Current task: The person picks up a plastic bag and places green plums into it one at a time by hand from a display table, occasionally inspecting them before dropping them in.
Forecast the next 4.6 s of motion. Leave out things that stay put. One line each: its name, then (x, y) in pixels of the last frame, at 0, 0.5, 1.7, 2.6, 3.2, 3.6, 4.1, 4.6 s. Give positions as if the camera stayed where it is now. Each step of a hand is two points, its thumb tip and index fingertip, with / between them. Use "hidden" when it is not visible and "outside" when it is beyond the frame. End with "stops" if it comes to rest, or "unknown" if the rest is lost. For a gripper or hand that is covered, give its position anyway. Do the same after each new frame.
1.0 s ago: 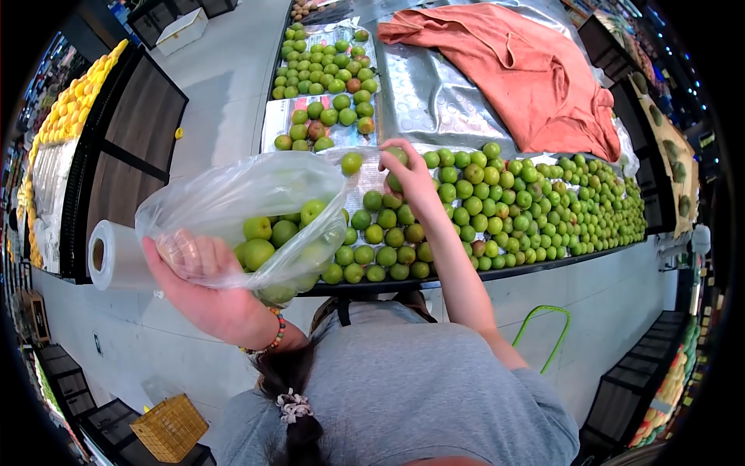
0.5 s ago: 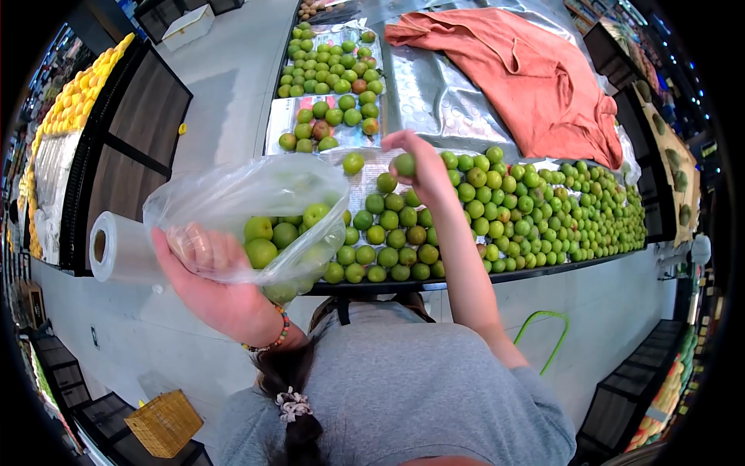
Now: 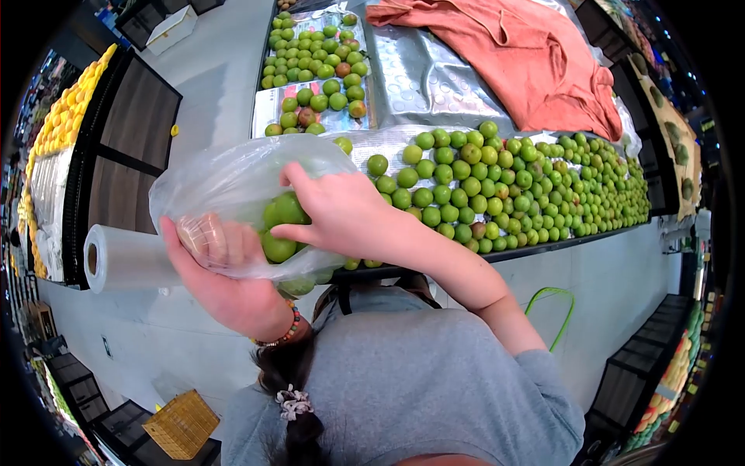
clear plastic bag of green plums: (254, 213) (270, 208) (271, 211) (284, 210) (284, 205) (286, 206) (289, 208) (303, 206)
green plum: (425, 140) (425, 140) (425, 140) (432, 139) (434, 139) (444, 124) (373, 195) (357, 230)
green plum: (407, 177) (407, 177) (411, 180) (428, 142) (403, 167) stops
left hand: (168, 221)/(199, 265) (176, 210)/(206, 256) (182, 209)/(212, 254) (188, 205)/(215, 252) (191, 195)/(217, 242) unknown
right hand: (293, 224)/(286, 183) (412, 197)/(411, 171) (407, 186)/(419, 151) (413, 150)/(414, 130) (432, 155)/(442, 133) (436, 140)/(438, 114) (372, 212)/(355, 176) (354, 225)/(335, 200)

